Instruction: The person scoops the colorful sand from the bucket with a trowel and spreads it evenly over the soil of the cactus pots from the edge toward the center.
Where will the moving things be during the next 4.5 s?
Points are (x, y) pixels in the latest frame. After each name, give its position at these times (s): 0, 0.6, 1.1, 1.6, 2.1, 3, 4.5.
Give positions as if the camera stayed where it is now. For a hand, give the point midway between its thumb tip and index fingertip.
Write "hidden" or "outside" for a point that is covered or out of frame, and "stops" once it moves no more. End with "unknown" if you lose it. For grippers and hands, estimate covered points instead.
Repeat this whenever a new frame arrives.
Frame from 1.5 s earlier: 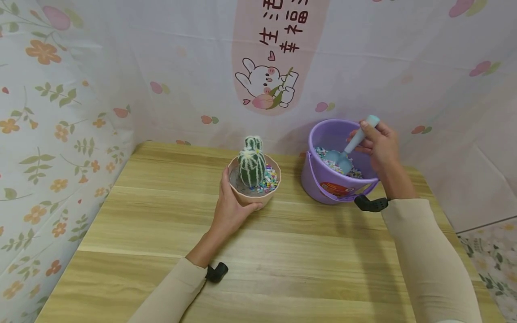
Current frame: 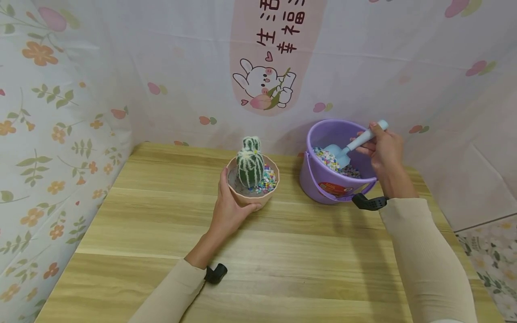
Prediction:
light blue trowel: (351, 146) (353, 143) (357, 140) (360, 139) (361, 140) (350, 150) (324, 169)
right hand: (374, 123) (383, 122) (389, 120) (398, 121) (402, 123) (394, 134) (363, 153)

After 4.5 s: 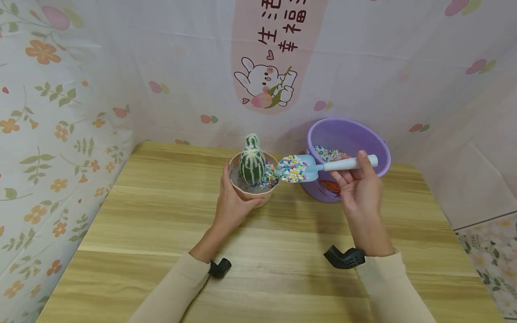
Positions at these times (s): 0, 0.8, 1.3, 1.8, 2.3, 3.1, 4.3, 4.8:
light blue trowel: (325, 167) (319, 168) (316, 168) (314, 168) (314, 168) (316, 167) (319, 166) (319, 164)
right hand: (364, 151) (353, 156) (350, 155) (348, 154) (347, 153) (349, 153) stops

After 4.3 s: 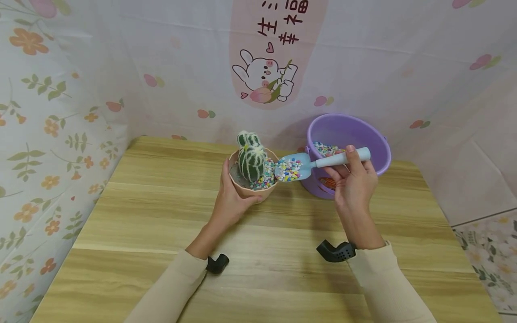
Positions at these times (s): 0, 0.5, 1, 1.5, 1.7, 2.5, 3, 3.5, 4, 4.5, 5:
light blue trowel: (319, 163) (320, 161) (318, 159) (317, 161) (316, 161) (314, 160) (311, 159) (310, 157) (312, 154) (328, 141) (351, 134)
right hand: (352, 148) (351, 146) (349, 143) (348, 144) (348, 144) (344, 143) (339, 140) (337, 140) (339, 137) (360, 122) (387, 115)

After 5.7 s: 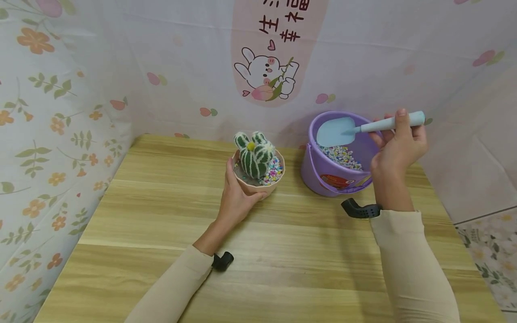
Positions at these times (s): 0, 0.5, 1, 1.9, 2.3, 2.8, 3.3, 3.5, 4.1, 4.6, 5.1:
light blue trowel: (367, 127) (367, 129) (363, 129) (356, 128) (349, 128) (343, 129) (340, 132) (342, 135) (349, 139) stops
right hand: (406, 110) (404, 110) (393, 110) (376, 108) (362, 111) (354, 114) (349, 116) (349, 116) (362, 112) (370, 113) (374, 117)

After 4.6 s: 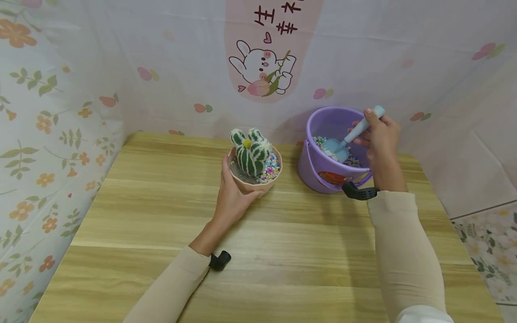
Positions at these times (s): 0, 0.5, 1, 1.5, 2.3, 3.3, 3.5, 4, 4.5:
light blue trowel: (350, 137) (350, 137) (352, 134) (356, 131) (363, 127) (368, 128) (364, 131) (357, 135) (353, 141)
right hand: (370, 109) (373, 112) (381, 112) (388, 110) (403, 111) (414, 117) (410, 117) (404, 122) (398, 127)

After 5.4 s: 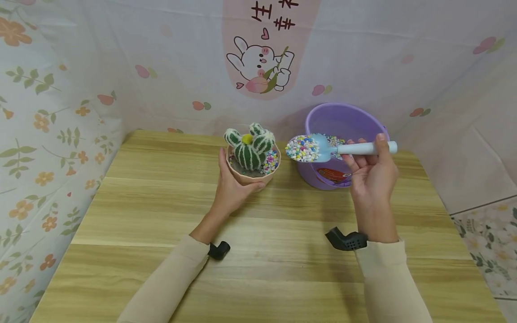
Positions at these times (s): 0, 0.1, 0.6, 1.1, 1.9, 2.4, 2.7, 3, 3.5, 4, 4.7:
light blue trowel: (340, 149) (339, 150) (332, 156) (326, 159) (319, 162) stops
right hand: (383, 134) (379, 137) (371, 143) (365, 147) (356, 150) (353, 150) (352, 151) (352, 150) (352, 150) stops

